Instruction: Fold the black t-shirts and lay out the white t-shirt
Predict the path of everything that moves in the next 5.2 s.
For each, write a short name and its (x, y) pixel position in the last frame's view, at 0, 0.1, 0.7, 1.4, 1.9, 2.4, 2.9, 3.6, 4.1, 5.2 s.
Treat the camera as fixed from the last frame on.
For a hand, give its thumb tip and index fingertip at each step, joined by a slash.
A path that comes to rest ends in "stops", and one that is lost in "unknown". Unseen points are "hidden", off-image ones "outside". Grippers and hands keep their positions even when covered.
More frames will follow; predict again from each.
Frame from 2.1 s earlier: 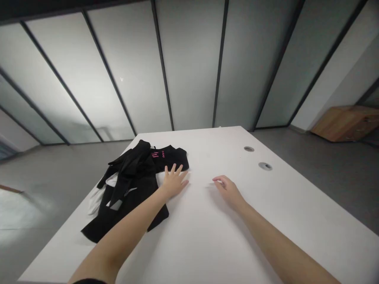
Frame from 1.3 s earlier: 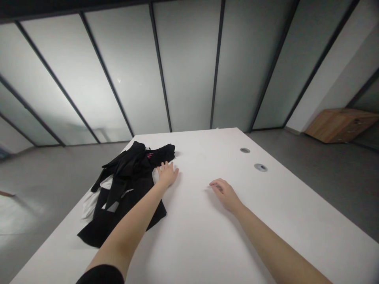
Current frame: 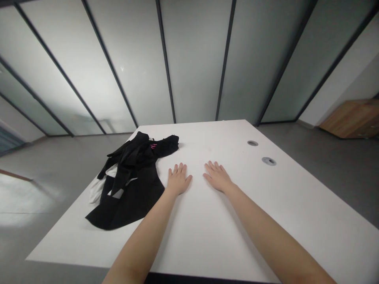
black Nike t-shirt: (127, 183) (127, 183) (127, 183) (127, 183) (127, 183) (127, 183) (126, 182) (174, 186) (191, 184) (200, 178)
left hand: (190, 176)/(185, 166) (190, 176)/(185, 166) (190, 176)/(186, 166) (189, 176)/(185, 166) (186, 173)/(183, 165) (154, 151)/(155, 151) (140, 159)/(140, 161) (220, 202)/(220, 202) (185, 174)/(184, 172) (178, 175)/(180, 170)
right hand: (204, 174)/(205, 165) (204, 175)/(205, 165) (204, 175)/(205, 165) (204, 175)/(204, 165) (207, 175)/(204, 168) (220, 165)/(218, 168) (219, 165)/(216, 167) (204, 179)/(204, 177) (226, 162)/(225, 159) (225, 169)/(225, 172)

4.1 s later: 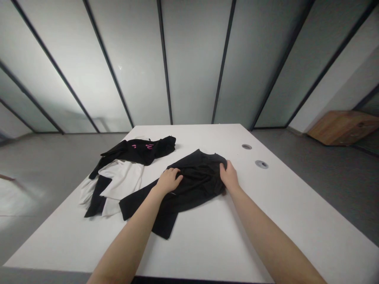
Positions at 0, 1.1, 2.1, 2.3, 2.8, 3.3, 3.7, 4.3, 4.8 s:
black Nike t-shirt: (187, 185) (196, 179) (207, 177) (214, 174) (210, 174) (210, 174) (210, 174) (196, 180) (196, 177)
black t-shirt with pink print: (139, 151) (139, 151) (139, 151) (139, 151) (140, 150) (133, 143) (129, 149) stops
left hand: (182, 175)/(181, 173) (174, 176)/(176, 171) (182, 178)/(182, 170) (178, 174)/(177, 167) (156, 161)/(157, 159) (135, 145)/(120, 141) (176, 167)/(177, 160) (173, 174)/(169, 166) (186, 183)/(181, 175)
right hand: (222, 164)/(221, 161) (221, 171)/(221, 174) (213, 176)/(215, 168) (217, 173)/(219, 168) (213, 173)/(215, 172) (214, 173)/(215, 171) (211, 175)/(212, 171) (215, 175)/(214, 167) (200, 187)/(198, 177)

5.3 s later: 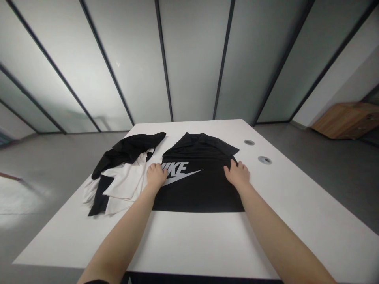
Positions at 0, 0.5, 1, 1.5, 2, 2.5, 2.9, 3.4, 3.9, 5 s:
black Nike t-shirt: (198, 172) (199, 172) (200, 171) (199, 171) (198, 172) (199, 173) (201, 188) (202, 203) (202, 204) (201, 206)
left hand: (165, 169)/(161, 167) (166, 163)/(161, 162) (165, 163)/(160, 161) (163, 161)/(160, 159) (163, 161)/(159, 159) (176, 172)/(178, 167) (190, 191)/(187, 182) (194, 166)/(189, 160) (171, 163)/(165, 156) (188, 173)/(183, 164)
right hand: (226, 166)/(232, 160) (231, 165)/(232, 168) (233, 165)/(235, 168) (238, 166)/(240, 172) (236, 165)/(236, 170) (221, 168)/(220, 162) (208, 179)/(209, 177) (201, 168)/(201, 161) (211, 168)/(215, 161) (215, 167)/(218, 157)

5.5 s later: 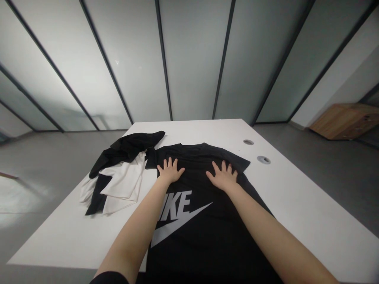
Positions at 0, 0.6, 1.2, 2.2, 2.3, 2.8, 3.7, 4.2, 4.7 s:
black Nike t-shirt: (201, 205) (203, 215) stops
left hand: (184, 168)/(177, 160) (190, 172)/(183, 165) (183, 169)/(180, 159) (176, 164)/(171, 158) (172, 167)/(167, 160) stops
right hand: (207, 172)/(214, 163) (204, 173)/(211, 167) (215, 159)/(218, 153) (210, 163)/(215, 155) (218, 165)/(221, 158) (223, 171)/(222, 166) (220, 171)/(221, 164) (217, 168)/(219, 160) (217, 167)/(218, 160)

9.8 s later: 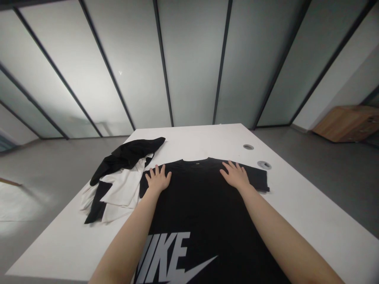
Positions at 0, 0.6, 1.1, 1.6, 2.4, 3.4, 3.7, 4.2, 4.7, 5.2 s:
black Nike t-shirt: (203, 221) (204, 221) (204, 224) (203, 220) (203, 217) (204, 214) (203, 213) (205, 202) stops
left hand: (169, 173)/(162, 166) (182, 180)/(180, 169) (192, 177)/(184, 169) (163, 168)/(158, 163) (185, 176)/(179, 167) (168, 169)/(162, 164) (174, 168)/(167, 162) (186, 175)/(179, 167) (178, 172)/(170, 164) (181, 175)/(174, 166)
right hand: (221, 169)/(223, 163) (210, 178)/(209, 169) (203, 178)/(208, 168) (221, 165)/(223, 160) (202, 169)/(209, 161) (217, 167)/(219, 160) (190, 181)/(196, 169) (197, 162)/(200, 156) (221, 162)/(223, 158) (187, 183)/(192, 172)

